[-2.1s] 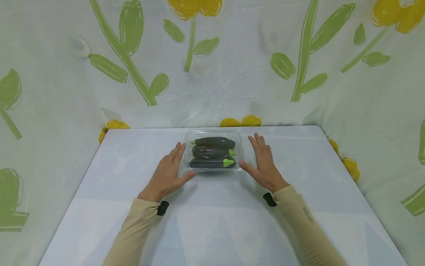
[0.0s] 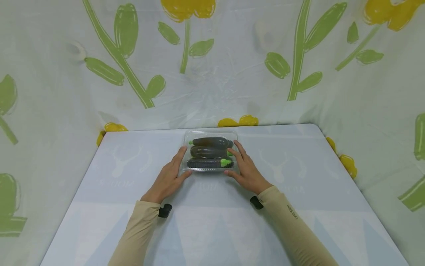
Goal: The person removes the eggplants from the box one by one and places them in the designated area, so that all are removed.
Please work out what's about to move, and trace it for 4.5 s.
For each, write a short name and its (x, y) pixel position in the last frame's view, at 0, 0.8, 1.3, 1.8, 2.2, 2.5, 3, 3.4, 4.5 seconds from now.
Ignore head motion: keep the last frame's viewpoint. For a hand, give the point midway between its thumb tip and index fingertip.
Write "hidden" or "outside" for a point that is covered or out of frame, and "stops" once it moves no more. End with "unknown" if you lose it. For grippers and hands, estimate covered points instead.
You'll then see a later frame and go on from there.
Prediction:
clear plastic clamshell box: (211, 152) (212, 152) (211, 151) (211, 150) (211, 151) (210, 151) (209, 149) (211, 146) (210, 134)
left hand: (186, 159) (185, 156) (185, 154) (187, 155) (187, 156) (187, 156) (184, 153) (180, 140) (183, 120)
right hand: (226, 161) (226, 159) (227, 158) (229, 161) (230, 160) (231, 160) (231, 156) (239, 138) (235, 116)

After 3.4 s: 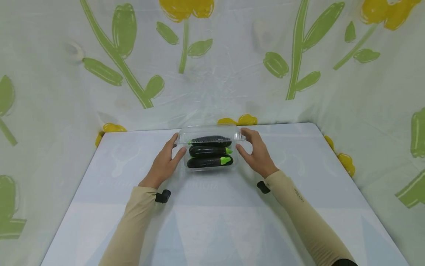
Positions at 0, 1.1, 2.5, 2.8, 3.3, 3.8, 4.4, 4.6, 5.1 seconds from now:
clear plastic clamshell box: (211, 146) (210, 134) stops
left hand: (180, 140) (182, 120) (169, 132) (176, 147) (180, 157) (183, 158) (183, 159) (185, 159) (187, 160)
right hand: (238, 138) (234, 115) (238, 111) (227, 115) (210, 135) (210, 138) (208, 139) (209, 141) (209, 136)

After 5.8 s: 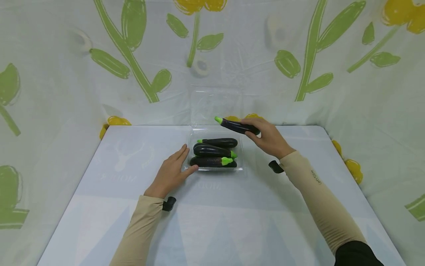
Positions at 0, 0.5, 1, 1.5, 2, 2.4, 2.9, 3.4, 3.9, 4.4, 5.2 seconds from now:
slender dark purple eggplant: (239, 127) (262, 132) (267, 139) stops
right hand: (242, 129) (266, 134) (271, 140) (271, 142) (271, 142) (267, 138) (245, 133) (223, 139) (213, 145) (212, 148) (212, 149)

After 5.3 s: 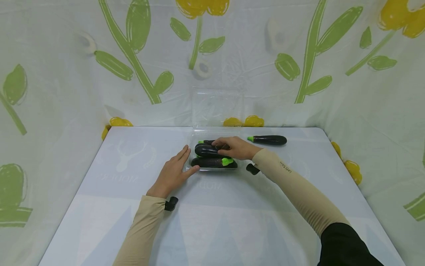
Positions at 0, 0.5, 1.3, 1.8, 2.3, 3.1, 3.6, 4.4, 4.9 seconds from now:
plump dark purple eggplant: (215, 151) (215, 151) (222, 141) (235, 135) (256, 133) (271, 143) (271, 147) stops
right hand: (213, 150) (214, 150) (222, 141) (236, 136) (257, 135) (270, 144) (270, 147) stops

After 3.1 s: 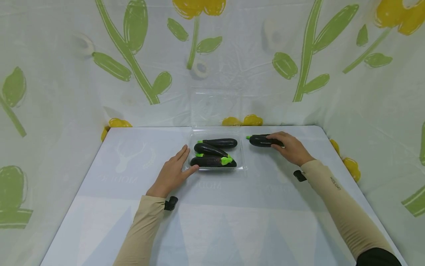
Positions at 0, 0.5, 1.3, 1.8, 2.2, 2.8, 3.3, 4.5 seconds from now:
right hand: (268, 143) (269, 146) (271, 146) (271, 146) (269, 142) (252, 134) (229, 137) (219, 143)

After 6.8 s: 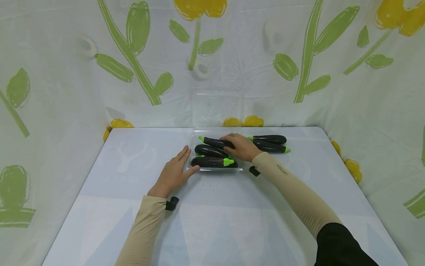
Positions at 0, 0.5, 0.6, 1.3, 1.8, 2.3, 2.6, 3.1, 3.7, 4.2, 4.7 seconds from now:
slender dark purple eggplant: (220, 143) (221, 139) (221, 139) (228, 136) (245, 139) (264, 143) (271, 145) (273, 153) stops
right hand: (220, 145) (222, 141) (223, 140) (233, 139) (249, 142) (268, 147) (277, 149) (279, 157) stops

